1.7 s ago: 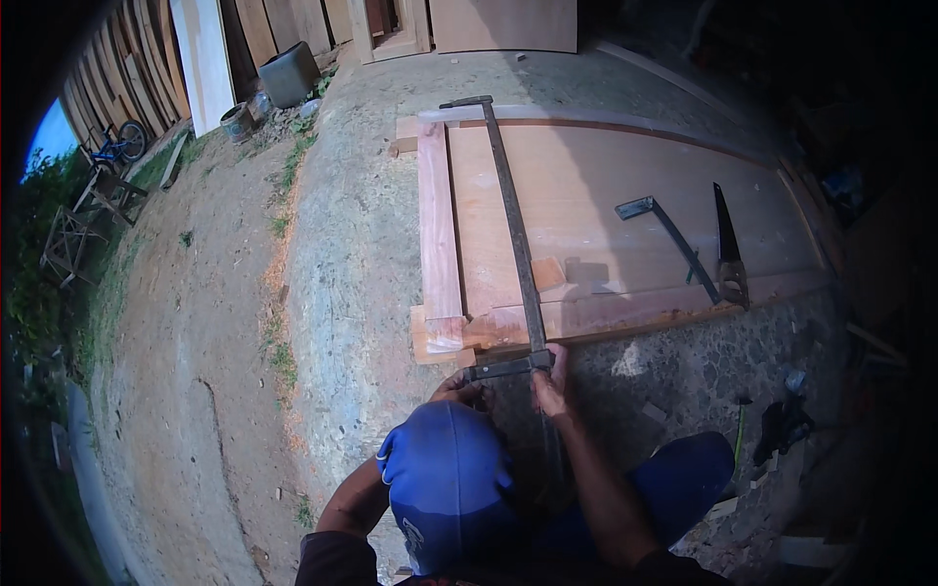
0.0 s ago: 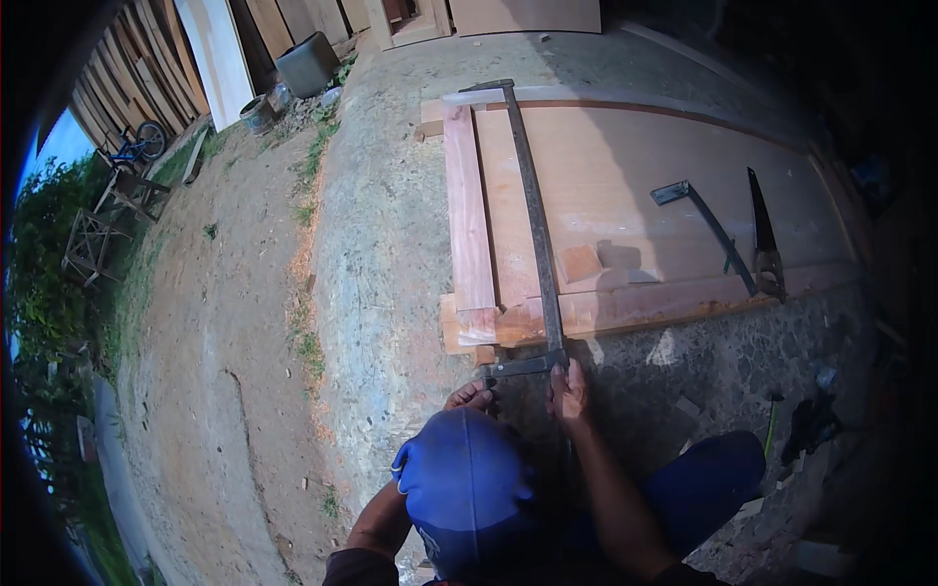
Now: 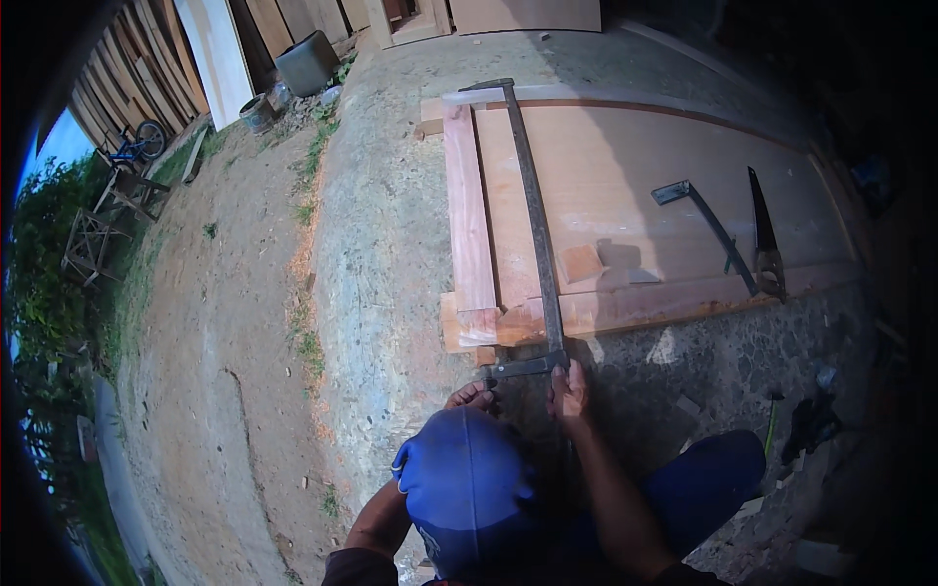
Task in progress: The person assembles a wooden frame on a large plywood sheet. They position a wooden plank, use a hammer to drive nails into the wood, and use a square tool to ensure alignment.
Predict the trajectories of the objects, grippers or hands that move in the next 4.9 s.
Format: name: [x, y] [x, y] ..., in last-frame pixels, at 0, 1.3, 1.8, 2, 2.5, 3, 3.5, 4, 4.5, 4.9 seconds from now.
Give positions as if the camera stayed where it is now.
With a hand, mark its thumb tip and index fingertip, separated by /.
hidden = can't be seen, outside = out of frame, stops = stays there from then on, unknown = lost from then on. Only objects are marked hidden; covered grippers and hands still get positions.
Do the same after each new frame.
left hand: [488, 397]/[494, 386] [473, 354]/[489, 355] [479, 352]/[494, 356] [478, 352]/[493, 355] [499, 409]/[518, 412] [493, 412]/[510, 414] [485, 363]/[497, 365] [489, 347]/[494, 356] [494, 345]/[499, 351] [492, 345]/[497, 348]
right hand: [555, 367]/[555, 370] [554, 375]/[557, 388] [559, 376]/[562, 385] [557, 374]/[560, 386] [554, 377]/[558, 392] [553, 375]/[554, 388] [555, 375]/[556, 387] [555, 373]/[557, 388] [562, 375]/[567, 382] [482, 423]/[504, 407]

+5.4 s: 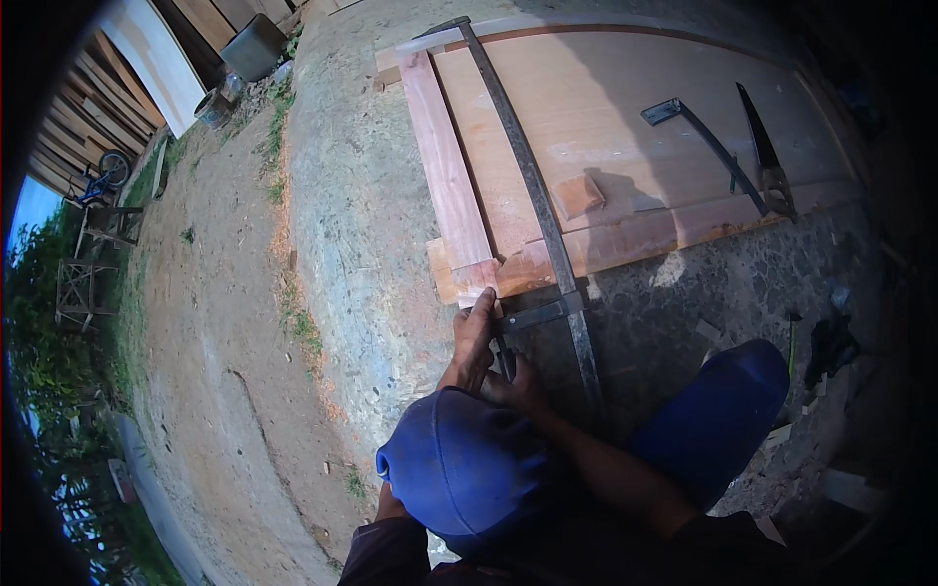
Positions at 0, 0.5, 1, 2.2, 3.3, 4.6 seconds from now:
left hand: [489, 290]/[498, 300] [487, 291]/[496, 298] [491, 289]/[497, 299] [493, 290]/[498, 299] [489, 292]/[495, 302] [467, 279]/[428, 273]
right hand: [487, 375]/[506, 366] [492, 370]/[499, 368] [489, 370]/[499, 363] [492, 371]/[500, 360] [493, 371]/[490, 375] [509, 334]/[518, 326]

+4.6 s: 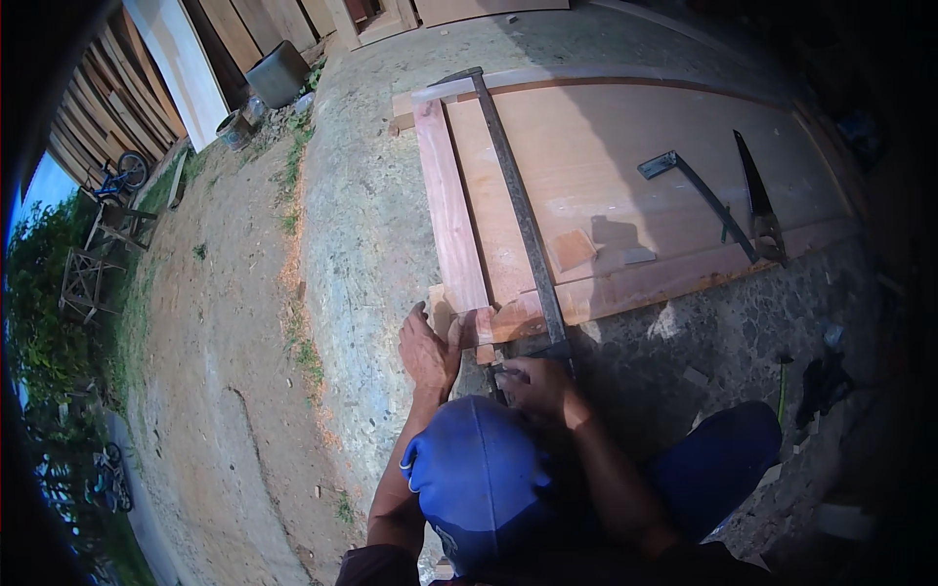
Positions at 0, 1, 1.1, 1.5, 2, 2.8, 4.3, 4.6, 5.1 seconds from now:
green-handled hammer: [783, 387] [792, 390] [798, 382] [774, 382] [536, 289] [662, 286] [781, 378] [797, 364] [797, 364]
small white plastic bag: [834, 335] [834, 335] [834, 335] [834, 335] [834, 335] [834, 335] [834, 335] [834, 335] [820, 298]
left hand: [463, 325]/[427, 317] [462, 304]/[445, 281] [464, 299]/[452, 276] [454, 307]/[448, 289] [464, 305]/[448, 278] [439, 301]/[434, 300] [734, 351]/[737, 306] [734, 355]/[736, 296] unknown
right hand: [500, 377]/[509, 370] [774, 379]/[785, 371] [776, 399]/[785, 392] [759, 395]/[764, 388] [580, 320]/[549, 292] [622, 332]/[626, 291] [721, 417]/[735, 405] [779, 370]/[794, 364] [798, 296]/[806, 298]

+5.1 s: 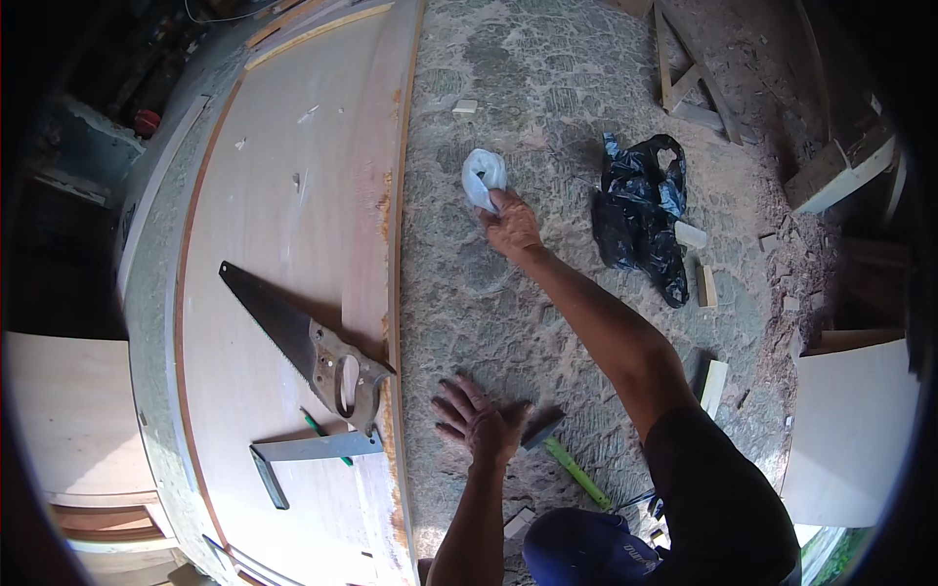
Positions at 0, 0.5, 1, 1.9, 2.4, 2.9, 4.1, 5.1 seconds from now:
right hand: [470, 213]/[480, 184] [534, 191]/[541, 179] [545, 165]/[549, 164] [536, 193]/[534, 199] [560, 306]/[554, 310] [536, 427]/[528, 422] [652, 494]/[647, 486] [645, 479]/[641, 472]

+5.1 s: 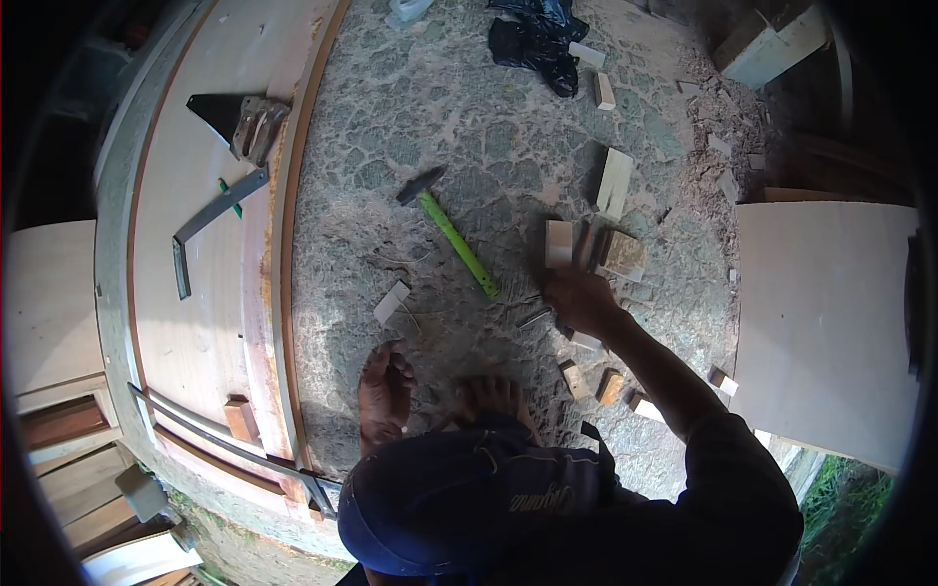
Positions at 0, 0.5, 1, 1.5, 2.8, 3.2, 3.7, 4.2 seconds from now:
green-handled hammer: [453, 236] [453, 236] [453, 236] [453, 236] [262, 266] [217, 430] [258, 454] [273, 461]
metal nail: hidden [539, 293] [446, 361] [299, 392] [274, 480] stops
left hand: [384, 349]/[393, 344] [368, 346]/[377, 343] [432, 362]/[436, 355] [306, 398]/[317, 397] [277, 467]/[284, 468] [280, 471]/[285, 467] [285, 474]/[287, 471] [288, 479]/[286, 471]
right hand: [555, 297]/[549, 285] [558, 297]/[553, 290] [460, 364]/[457, 354] [416, 315]/[407, 296] [285, 292]/[283, 287] [227, 451]/[223, 430] [267, 461]/[249, 445] [279, 471]/[266, 452]

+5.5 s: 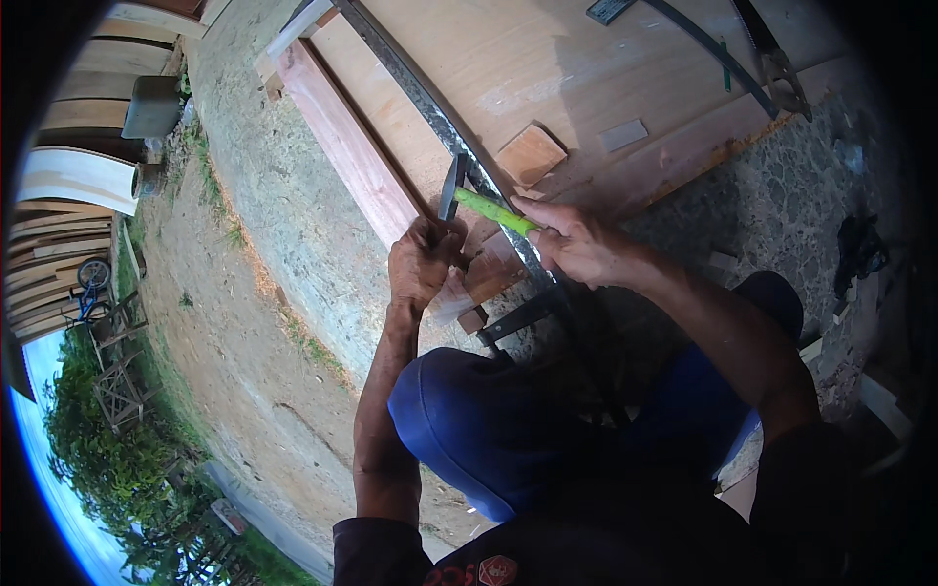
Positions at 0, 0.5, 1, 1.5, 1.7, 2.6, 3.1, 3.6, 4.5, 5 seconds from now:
green-handled hammer: [495, 212] [502, 153] [480, 192] [494, 177] [487, 175] [559, 48] [487, 180] [592, 4] [493, 200] [588, 43]
left hand: [456, 239]/[441, 247] [456, 236]/[440, 246] [455, 237]/[438, 249] [403, 222]/[395, 230] [394, 230]/[368, 227] [402, 222]/[394, 237] [402, 226]/[384, 232] stops
right hand: [535, 230]/[514, 200] [523, 192]/[502, 157] [523, 208]/[499, 182] [532, 210]/[510, 179] [538, 200]/[521, 164] [547, 154]/[527, 102] [541, 185]/[512, 138] [549, 98]/[543, 50] [545, 210]/[518, 163] [547, 180]/[533, 117]

